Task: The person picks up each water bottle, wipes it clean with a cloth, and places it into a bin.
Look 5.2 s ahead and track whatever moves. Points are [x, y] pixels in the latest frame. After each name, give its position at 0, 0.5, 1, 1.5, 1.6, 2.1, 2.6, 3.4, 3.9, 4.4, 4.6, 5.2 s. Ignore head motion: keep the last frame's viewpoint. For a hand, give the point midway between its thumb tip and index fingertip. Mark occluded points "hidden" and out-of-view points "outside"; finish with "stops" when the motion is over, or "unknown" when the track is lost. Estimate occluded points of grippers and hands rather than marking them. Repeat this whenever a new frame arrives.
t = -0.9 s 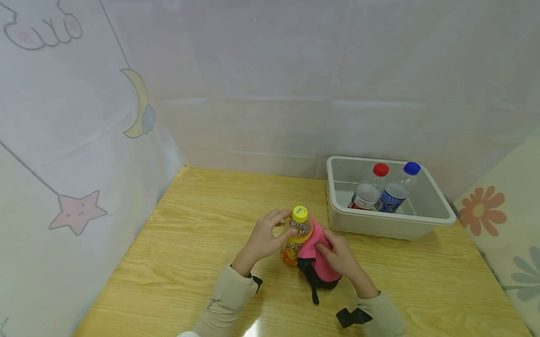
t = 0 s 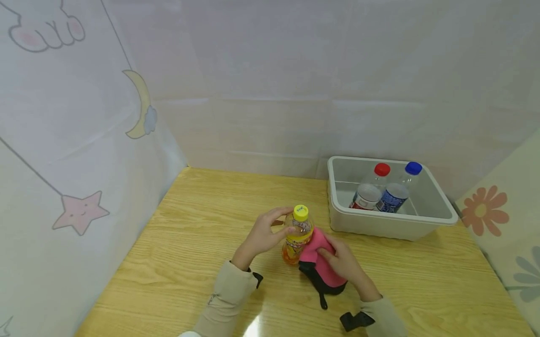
pink cloth with black edging: [322, 264] [330, 258] [330, 249] [327, 241] [326, 240] [323, 240] [322, 247] [322, 261] [353, 269] [370, 286] [367, 288] [364, 288]
right hand: [322, 240] [334, 238] [338, 231] [336, 224] [335, 223] [328, 223] [324, 230] [320, 236] [350, 246] [359, 265] [352, 265] [344, 271]

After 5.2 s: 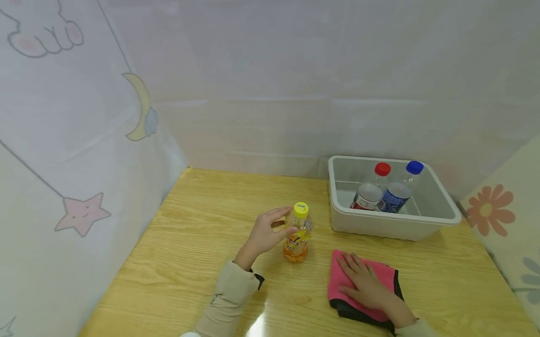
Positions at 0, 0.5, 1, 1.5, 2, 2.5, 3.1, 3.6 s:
yellow-capped bottle of orange drink: [298, 233] [297, 233] [298, 232] [298, 233] [298, 233] [298, 218] [312, 179] [330, 159]
left hand: [301, 219] [300, 219] [301, 219] [301, 218] [303, 221] [305, 206] [319, 163] [339, 142]
right hand: [344, 272] [373, 251] [416, 239] [454, 227] [447, 216] [443, 217] stops

